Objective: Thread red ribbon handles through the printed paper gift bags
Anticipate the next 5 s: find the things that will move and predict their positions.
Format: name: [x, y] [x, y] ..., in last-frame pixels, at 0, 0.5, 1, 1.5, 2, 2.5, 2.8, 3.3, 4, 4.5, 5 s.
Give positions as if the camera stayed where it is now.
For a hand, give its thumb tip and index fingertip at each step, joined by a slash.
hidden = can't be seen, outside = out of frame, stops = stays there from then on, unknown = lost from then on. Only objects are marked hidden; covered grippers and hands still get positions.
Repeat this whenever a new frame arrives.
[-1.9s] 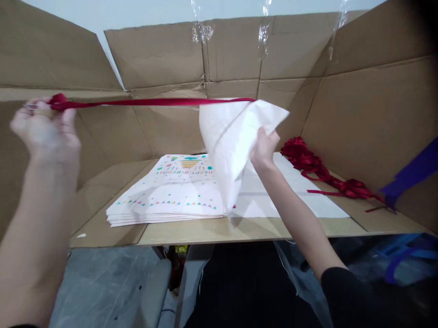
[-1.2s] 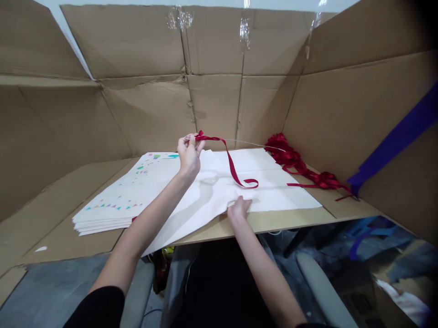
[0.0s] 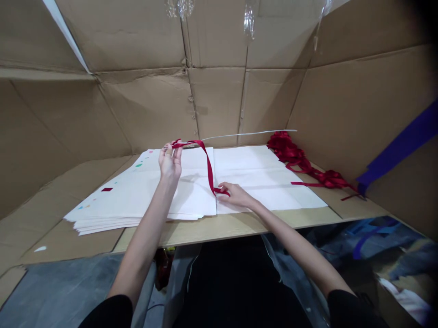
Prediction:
red satin ribbon: [209, 166] [198, 163] [199, 170] [200, 170] [205, 170] [210, 178] [205, 178] [209, 192] [215, 204] [216, 206] [218, 209]
thin metal threading wire: [236, 135] [192, 158] [196, 169] [195, 168] [196, 166] [223, 169] [224, 164] [226, 162] [259, 180] stops
left hand: [170, 144]/[169, 147] [142, 149]/[141, 149] [141, 160]/[138, 161] [141, 156]/[139, 156] [141, 149]/[139, 150] [172, 155]/[172, 158] [178, 160]/[177, 156] [177, 157]/[179, 160] [204, 167]/[203, 164] [205, 170]/[205, 166] [208, 178]/[205, 177]
right hand: [220, 197]/[218, 191] [235, 180]/[233, 183] [237, 177]/[236, 179] [236, 179]/[237, 180] [231, 176]/[231, 184] [247, 170]/[250, 175] [252, 168]/[255, 173] [256, 167]/[258, 172] [218, 167]/[213, 167] [224, 169]/[217, 167] [225, 174]/[218, 173]

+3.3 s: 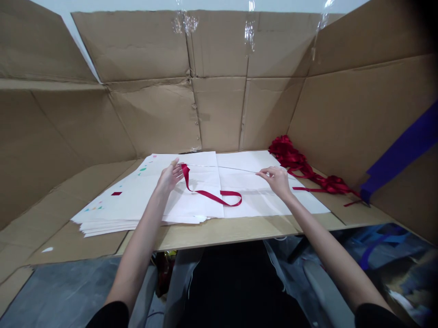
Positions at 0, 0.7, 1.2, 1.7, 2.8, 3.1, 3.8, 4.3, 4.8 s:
printed white paper gift bag: [153, 184] [153, 184] [153, 184] [153, 184] [153, 184] [153, 184] [153, 184] [164, 189] [159, 190]
red satin ribbon: [211, 196] [216, 208] [217, 210] [219, 213] [229, 225] [230, 224] [229, 224] [236, 212] [233, 215]
thin metal threading wire: [227, 167] [260, 185] [263, 182] [262, 184] [261, 193] [261, 192] [263, 186] [302, 185] [291, 190]
left hand: [181, 162]/[182, 164] [206, 172]/[205, 169] [207, 174]/[207, 171] [210, 182]/[207, 181] [211, 177]/[210, 174] [212, 178]/[211, 174] [213, 178]/[214, 175] [217, 198]/[218, 190] [205, 200]/[206, 189]
right hand: [257, 171]/[260, 176] [220, 171]/[215, 171] [225, 173]/[219, 172] [227, 178]/[220, 177] [212, 180]/[209, 179] [212, 181]/[211, 180] [214, 180]/[210, 179] [235, 191]/[234, 192] [227, 193]/[226, 195]

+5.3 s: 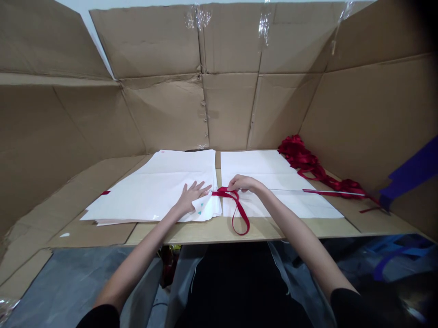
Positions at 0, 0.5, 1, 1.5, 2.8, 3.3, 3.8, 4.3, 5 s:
red satin ribbon: [238, 211] [229, 197] [223, 198] [226, 198] [236, 199] [239, 200] [237, 198] [225, 193] [227, 192]
thin metal threading wire: [291, 190] [274, 203] [276, 204] [277, 201] [271, 191] [275, 190] [267, 190] [252, 190] [249, 187]
left hand: [205, 205]/[211, 185] [208, 194]/[213, 183] [211, 182]/[212, 180] [209, 183]/[211, 184] [214, 197]/[216, 187] [217, 201]/[217, 193] [215, 203]/[216, 194] [213, 198]/[215, 189] unknown
right hand: [230, 190]/[230, 191] [209, 180]/[211, 179] [208, 176]/[211, 175] [208, 182]/[210, 181] [216, 186]/[216, 183] [259, 189]/[255, 190] [245, 190]/[240, 193] [222, 186]/[217, 189] [244, 194]/[241, 196]

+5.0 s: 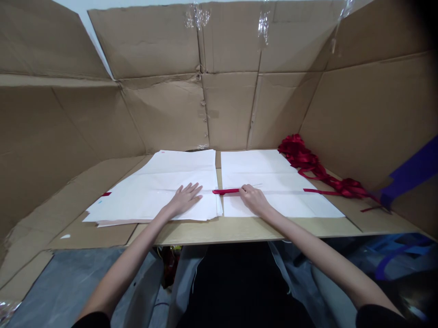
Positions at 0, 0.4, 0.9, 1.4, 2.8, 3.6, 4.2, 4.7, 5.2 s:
red satin ribbon: [227, 191] [229, 193] [231, 195] [229, 194] hidden [114, 191] [233, 191] [122, 190] [126, 186]
thin metal threading wire: [249, 187] [237, 188] [248, 191] [245, 189] hidden hidden hidden hidden hidden
right hand: [244, 193]/[242, 195] [244, 192]/[241, 195] [264, 187]/[260, 189] [257, 187]/[255, 186] [212, 199]/[210, 190] stops

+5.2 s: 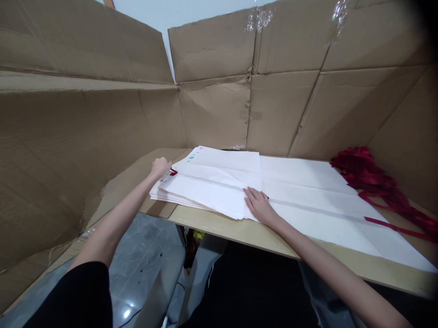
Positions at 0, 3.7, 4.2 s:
printed white paper gift bag: [216, 180] [216, 180] [229, 184]
red satin ribbon: [173, 171] [175, 181] [172, 180]
left hand: [175, 163]/[170, 168] [179, 179]/[179, 179] [178, 182]/[175, 181]
right hand: [247, 198]/[243, 190] [302, 200]/[293, 198] [274, 194]/[267, 196]

